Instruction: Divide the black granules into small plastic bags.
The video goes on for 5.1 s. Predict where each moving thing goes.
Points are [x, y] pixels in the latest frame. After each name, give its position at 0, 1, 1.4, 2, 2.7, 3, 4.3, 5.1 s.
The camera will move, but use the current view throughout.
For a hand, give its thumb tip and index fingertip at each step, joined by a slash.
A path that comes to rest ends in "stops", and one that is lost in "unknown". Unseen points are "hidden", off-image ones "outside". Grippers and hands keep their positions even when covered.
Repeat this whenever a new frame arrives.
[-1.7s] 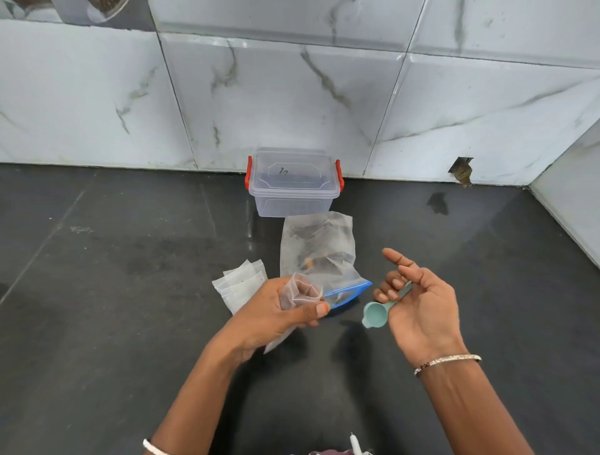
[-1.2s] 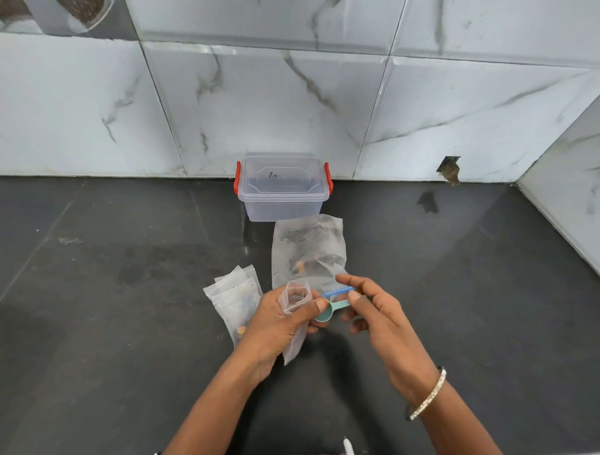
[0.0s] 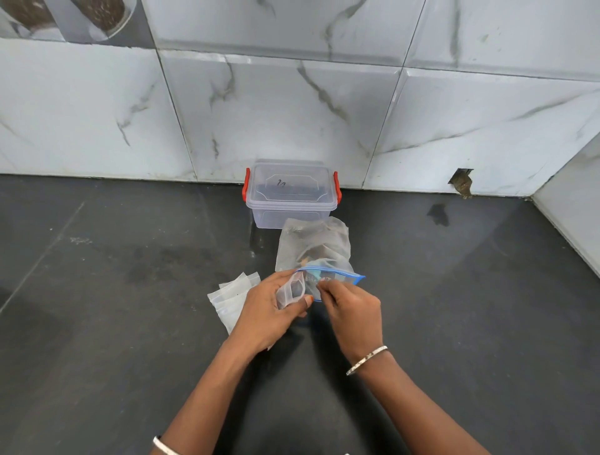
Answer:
teal plastic measuring scoop: [318, 279] [324, 283] [319, 291] [320, 298] [327, 302] [324, 301] [307, 307] [338, 308]
small clear plastic bag: [291, 294] [286, 298] [287, 300] [283, 302] [284, 306] [287, 304] [298, 308] [294, 302]
large clear bag with blue zipper: [316, 255] [317, 263] [319, 266] [319, 269] stops
left hand: [309, 297]/[308, 272] [306, 295]/[299, 273] [308, 294]/[309, 276] [306, 290]/[309, 275] [307, 296]/[311, 287] [309, 293]/[315, 281] [329, 311]/[312, 292] [314, 299]/[312, 280]
right hand: [325, 287]/[325, 293] [330, 283]/[330, 285] [330, 297]/[329, 295] [331, 311]/[330, 309] [340, 313]/[336, 314] [336, 316]/[335, 315] [324, 324]/[322, 318] [363, 321]/[362, 319]

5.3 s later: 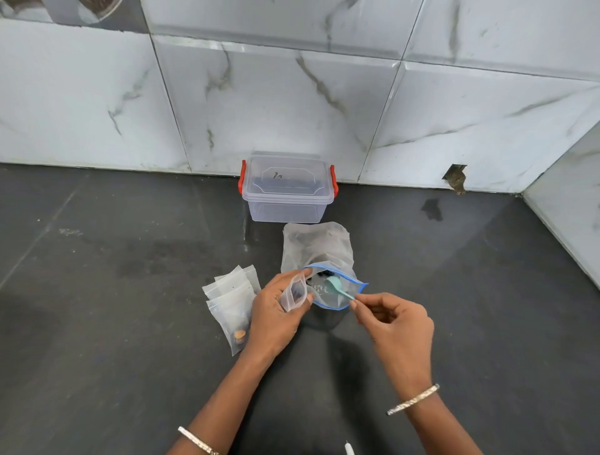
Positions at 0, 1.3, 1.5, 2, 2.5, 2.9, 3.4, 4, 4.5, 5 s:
teal plastic measuring scoop: [340, 289] [331, 272] [321, 273] [314, 286] [317, 296] [316, 293] [332, 289] [297, 297] [312, 288] [337, 287]
small clear plastic bag: [293, 296] [287, 294] [286, 295] [277, 297] [278, 297] [276, 297] [284, 295] [287, 296] stops
left hand: [312, 292]/[309, 269] [305, 290]/[304, 264] [304, 293]/[305, 268] [299, 288]/[298, 271] [294, 287]/[298, 271] [296, 290]/[298, 273] [306, 293]/[301, 283] [316, 291]/[304, 281] [314, 290]/[301, 275] [310, 292]/[308, 274]
right hand: [353, 303]/[354, 300] [339, 275]/[336, 276] [330, 277]/[327, 279] [327, 295]/[325, 293] [334, 306]/[332, 304] [333, 305]/[331, 304] [356, 303]/[353, 302] [314, 311]/[310, 301] [340, 297]/[340, 292] [345, 302]/[347, 303]

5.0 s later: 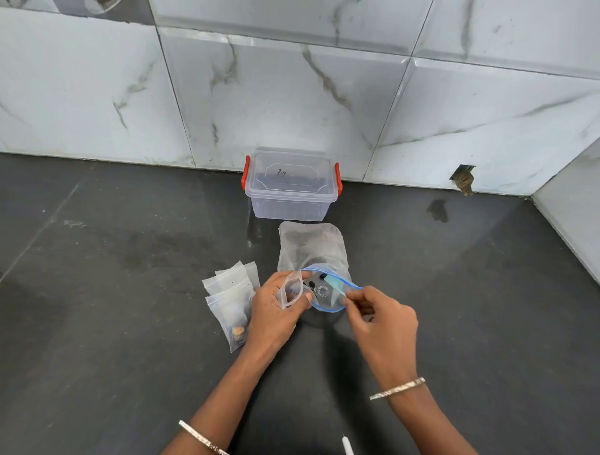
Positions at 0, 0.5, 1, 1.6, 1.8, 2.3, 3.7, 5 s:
teal plastic measuring scoop: [337, 286] [328, 286] [320, 285] [319, 292] [322, 290] [320, 299] [322, 287] [320, 281]
small clear plastic bag: [290, 293] [292, 293] [283, 293] [276, 296] [275, 297] [276, 300] [280, 296] [279, 286]
left hand: [310, 290]/[309, 272] [310, 297]/[312, 274] [303, 293]/[305, 271] [298, 298]/[303, 282] [297, 296]/[302, 280] [298, 296]/[303, 281] [303, 293]/[307, 277] [300, 282]/[308, 267]
right hand: [346, 301]/[347, 303] [346, 321]/[340, 307] [331, 292]/[331, 293] [330, 302]/[330, 302] [335, 299]/[334, 300] [335, 313]/[332, 317] [337, 302]/[337, 304] [333, 292]/[332, 295]

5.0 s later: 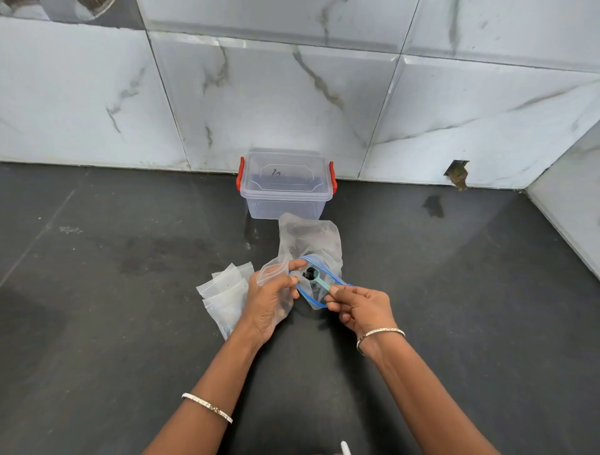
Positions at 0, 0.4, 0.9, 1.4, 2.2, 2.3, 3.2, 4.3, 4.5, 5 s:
teal plastic measuring scoop: [318, 280] [322, 287] [308, 276] [297, 283] [340, 286] [340, 277] [303, 264] [317, 282] [318, 287] [317, 298]
small clear plastic bag: [277, 285] [276, 285] [288, 283] [287, 283] [284, 281] [285, 280] [272, 277] [270, 283] [270, 284] [268, 287]
large clear bag with blue zipper: [311, 255] [310, 257] [310, 255] [310, 254] [311, 254] [311, 253] [301, 246] [302, 251] [302, 253] [304, 257]
left hand: [297, 280]/[305, 265] [297, 283]/[303, 265] [312, 280]/[301, 274] [311, 281]/[303, 273] [304, 281]/[306, 267] [303, 281]/[307, 263] [293, 284]/[295, 260] [289, 286]/[294, 263] [291, 288]/[294, 265] [287, 282]/[292, 262]
right hand: [330, 290]/[330, 293] [339, 301]/[337, 302] [335, 289]/[334, 288] [319, 298]/[316, 290] [360, 290]/[361, 289] [351, 290]/[350, 286] [318, 295]/[320, 293] [346, 306]/[340, 300] [346, 300]/[343, 301] [336, 308]/[333, 306]

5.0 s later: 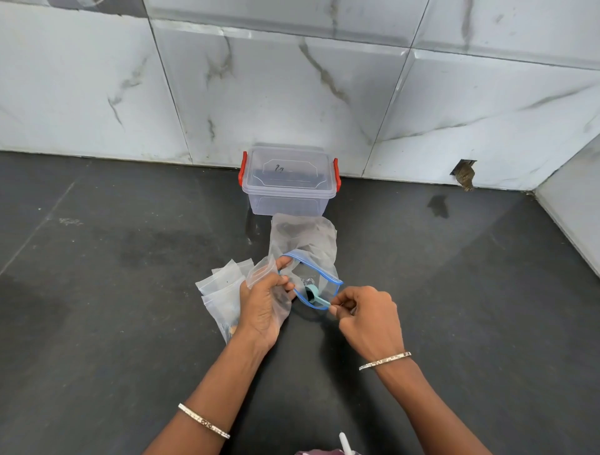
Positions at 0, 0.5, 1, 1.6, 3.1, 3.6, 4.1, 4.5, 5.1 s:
teal plastic measuring scoop: [317, 297] [320, 296] [332, 289] [313, 279] [312, 257] [325, 263] [316, 263] [310, 244] [323, 264]
small clear plastic bag: [268, 285] [275, 286] [278, 280] [289, 283] [282, 277] [280, 280] [280, 279] [283, 279] [277, 282]
large clear bag with blue zipper: [305, 255] [308, 257] [308, 256] [309, 253] [304, 243] [305, 246] [304, 246] [304, 244] [305, 250]
left hand: [287, 280]/[293, 260] [296, 281]/[301, 263] [298, 283]/[303, 275] [319, 281]/[305, 273] [296, 282]/[302, 256] [293, 287]/[302, 262] [293, 286]/[302, 260] [297, 287]/[307, 258] [296, 291]/[303, 261]
right hand: [336, 308]/[334, 306] [337, 313]/[335, 312] [348, 303]/[347, 305] [337, 290]/[337, 287] [331, 296]/[329, 288] [337, 272]/[336, 274] [327, 276]/[326, 279] [327, 306]/[322, 290] [342, 276]/[338, 277]

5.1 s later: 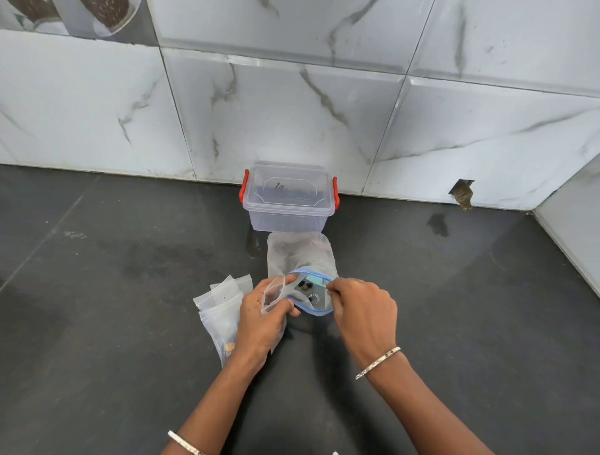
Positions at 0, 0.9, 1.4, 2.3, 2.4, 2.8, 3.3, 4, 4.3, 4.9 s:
teal plastic measuring scoop: [320, 281] [321, 286] [315, 301] [312, 311] [316, 307] [331, 308] [318, 301] [325, 302] [327, 308] [290, 309]
left hand: [292, 308]/[299, 278] [287, 311]/[297, 286] [285, 312]/[298, 291] [288, 305]/[299, 286] [291, 304]/[298, 286] [299, 304]/[299, 291] [293, 311]/[303, 293] [296, 311]/[305, 296] [305, 300]/[298, 292] [304, 303]/[298, 293]
right hand: [338, 294]/[334, 295] [345, 321]/[336, 310] [354, 350]/[337, 330] [328, 330]/[330, 325] [331, 330]/[332, 326] [348, 332]/[349, 327] [332, 317]/[328, 313] [338, 322]/[338, 317] [350, 330]/[347, 325] [326, 327]/[320, 322]

